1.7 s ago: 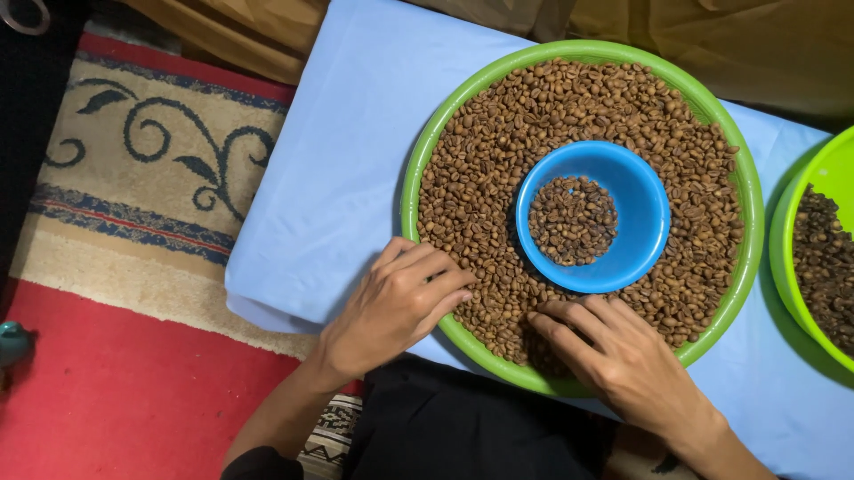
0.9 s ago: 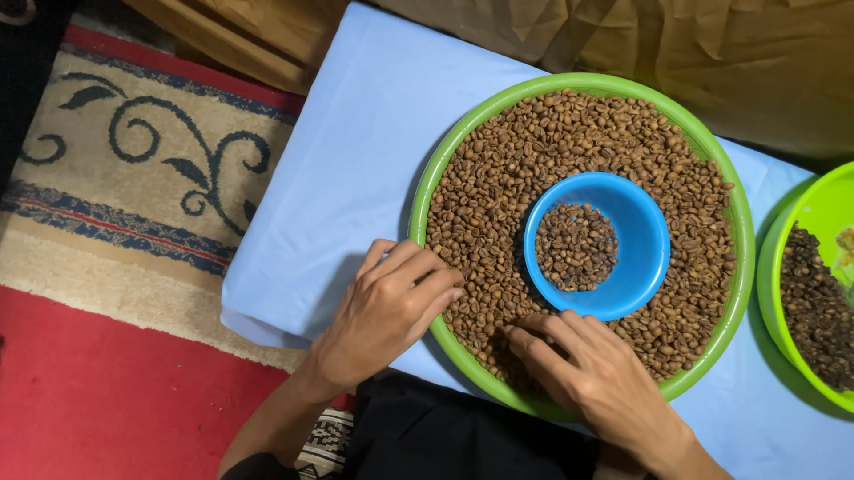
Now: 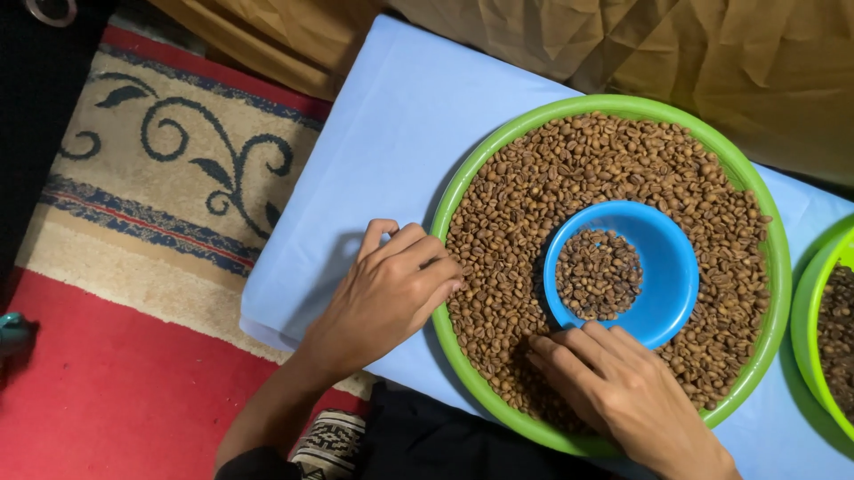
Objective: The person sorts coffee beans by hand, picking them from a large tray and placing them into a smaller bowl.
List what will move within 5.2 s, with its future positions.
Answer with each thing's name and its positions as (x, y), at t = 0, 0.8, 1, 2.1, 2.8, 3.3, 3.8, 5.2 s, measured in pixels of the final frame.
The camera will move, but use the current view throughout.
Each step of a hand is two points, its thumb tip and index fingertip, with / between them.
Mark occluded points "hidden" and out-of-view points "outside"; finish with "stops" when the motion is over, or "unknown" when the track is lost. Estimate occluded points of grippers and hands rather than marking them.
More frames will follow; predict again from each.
coffee bean: hidden hidden hidden (481, 287) (578, 298) hidden hidden hidden
left hand: (458, 282)/(458, 280) (465, 307)/(471, 302) (454, 283)/(459, 274) (450, 276)/(454, 268) (520, 315)/(529, 305) (522, 275)/(524, 247) (498, 278)/(505, 248) (488, 215)/(491, 208)
right hand: (552, 370)/(540, 336) (537, 353)/(522, 317) (500, 343)/(486, 311) (494, 325)/(492, 302) (594, 323)/(587, 292) (612, 323)/(611, 290) (572, 226)/(568, 203) (578, 232)/(555, 203)

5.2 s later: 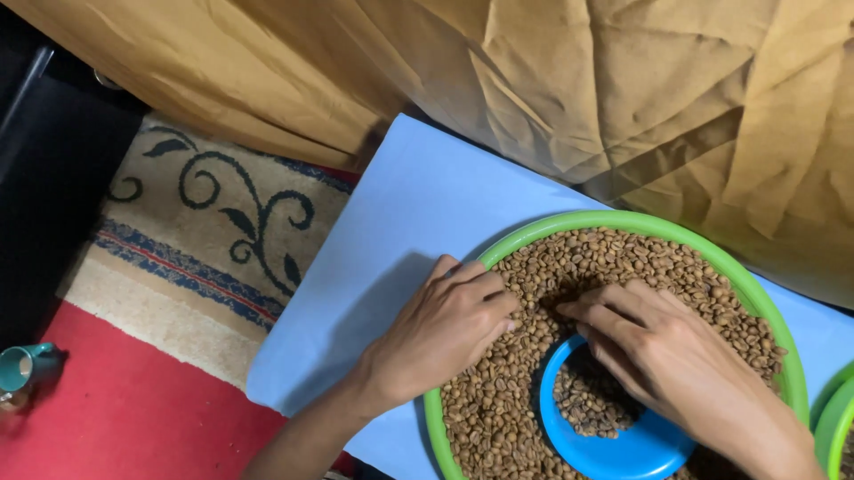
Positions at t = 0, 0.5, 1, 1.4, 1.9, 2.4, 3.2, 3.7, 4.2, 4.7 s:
left hand: (506, 320)/(509, 313) (526, 323)/(531, 302) (586, 254)/(585, 256) (598, 271)/(590, 270) (573, 285)/(569, 285) (555, 238)/(566, 239) (562, 273)/(565, 270) (614, 311)/(621, 286) (641, 335)/(633, 305) (640, 317)/(634, 301)
right hand: (596, 349)/(575, 312) (621, 352)/(611, 317) (671, 330)/(661, 309) (682, 318)/(673, 301) (669, 329)/(672, 287) (678, 329)/(674, 311) (692, 338)/(685, 302) (710, 346)/(675, 312) (740, 343)/(742, 355) (765, 318)/(753, 319)

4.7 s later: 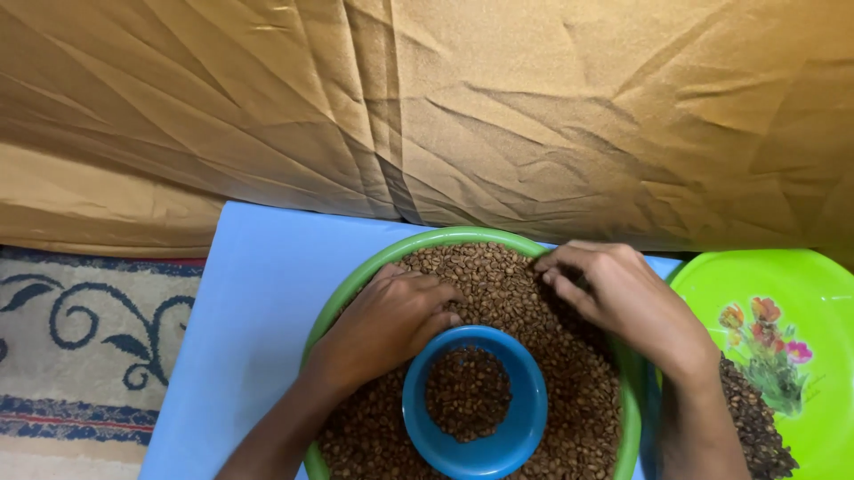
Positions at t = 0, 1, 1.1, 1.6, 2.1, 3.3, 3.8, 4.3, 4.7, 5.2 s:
left hand: (456, 316)/(456, 302) (455, 319)/(454, 294) (456, 319)/(455, 292) (455, 320)/(454, 293) (454, 318)/(455, 292) (432, 321)/(425, 318) (444, 310)/(448, 276) (439, 295)/(453, 273) (428, 302)/(431, 310) (437, 300)/(445, 294)
right hand: (553, 282)/(549, 284) (538, 286)/(543, 288) (532, 287)/(538, 289) (527, 295)/(538, 300) (509, 288)/(516, 289) (517, 299)/(514, 277) (521, 276)/(499, 255) (534, 299)/(510, 274) (522, 301)/(516, 284) (500, 296)/(495, 288)

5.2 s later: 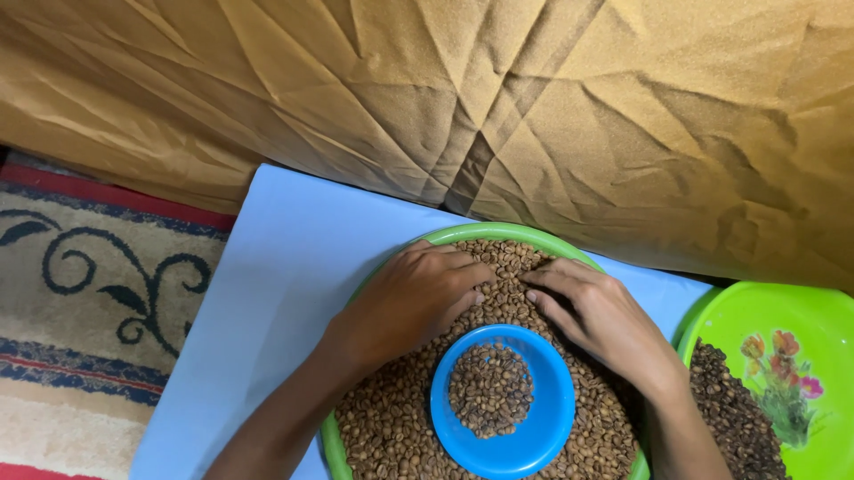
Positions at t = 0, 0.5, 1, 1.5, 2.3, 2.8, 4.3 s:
left hand: (474, 290)/(483, 285) (470, 291)/(479, 281) (460, 289)/(463, 282) (454, 292)/(458, 285) (375, 351)/(376, 335) (384, 348)/(395, 341) (382, 338)/(382, 316)
right hand: (535, 295)/(527, 286) (528, 297)/(528, 301) (531, 342)/(532, 335) (566, 329)/(563, 288) (503, 338)/(500, 311) (490, 341)/(484, 320) (421, 331)/(427, 307)

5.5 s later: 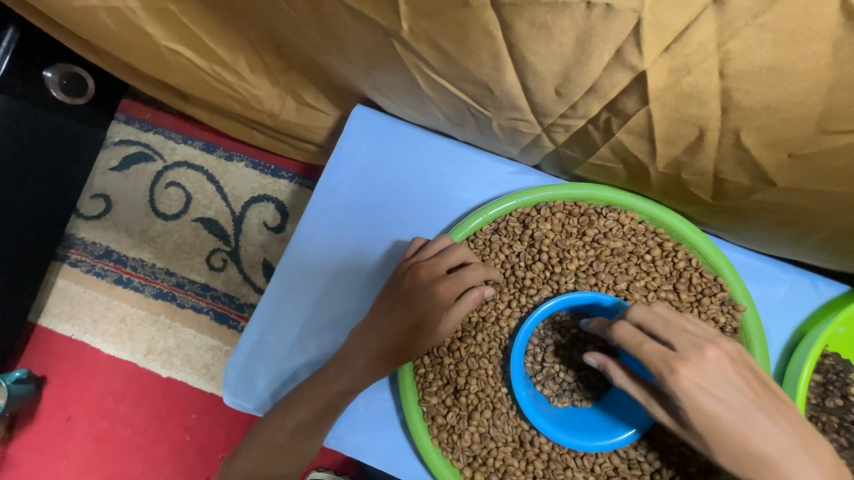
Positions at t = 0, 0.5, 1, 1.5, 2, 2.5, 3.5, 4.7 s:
coffee bean: hidden hidden (502, 278) (508, 282) (563, 379) hidden hidden hidden
left hand: (487, 293)/(496, 283) (491, 291)/(507, 271) (498, 280)/(492, 284) (506, 288)/(506, 281) (562, 387)/(554, 369) (473, 273)/(480, 265) (477, 259)/(481, 259) (521, 309)/(528, 292)
right hand: (606, 366)/(606, 335) (617, 363)/(616, 327) (626, 361)/(623, 326) (629, 353)/(629, 315) (630, 346)/(634, 307) (629, 349)/(630, 306) (631, 350)/(631, 309) (617, 344)/(619, 312)

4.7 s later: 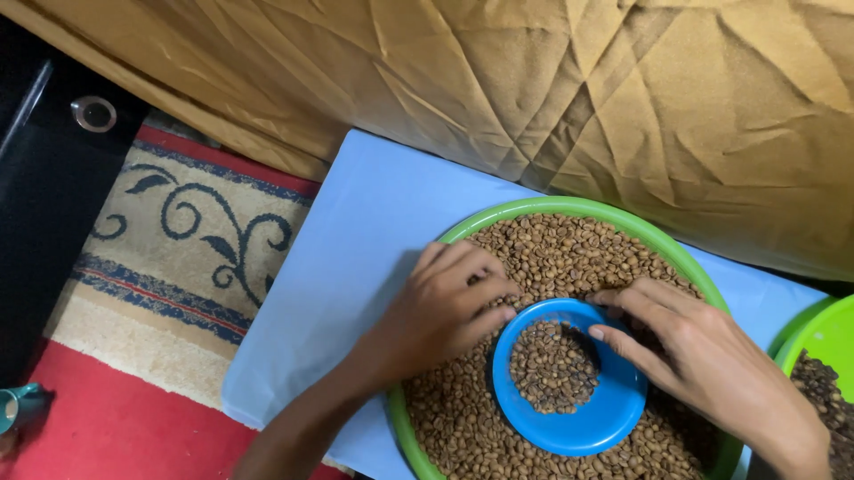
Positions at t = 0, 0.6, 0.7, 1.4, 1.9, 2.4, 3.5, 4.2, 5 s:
coffee bean: hidden hidden (497, 287) (525, 304) hidden hidden hidden hidden hidden
coffee bean: hidden hidden hidden hidden (470, 289) (471, 290) (550, 349) hidden hidden
left hand: (508, 307)/(514, 291) (445, 278)/(442, 270) (443, 278)/(442, 271) (451, 287)/(458, 282) (466, 295)/(473, 285) (462, 294)/(464, 293) (541, 358)/(543, 351) (476, 302)/(477, 293) (449, 297)/(457, 287)
right hand: (602, 341)/(605, 311) (507, 298)/(505, 279) (507, 297)/(504, 281) (541, 318)/(539, 298) (585, 376)/(580, 332) (585, 370)/(582, 327) (597, 360)/(592, 318) (620, 355)/(620, 314) (539, 311)/(532, 295)

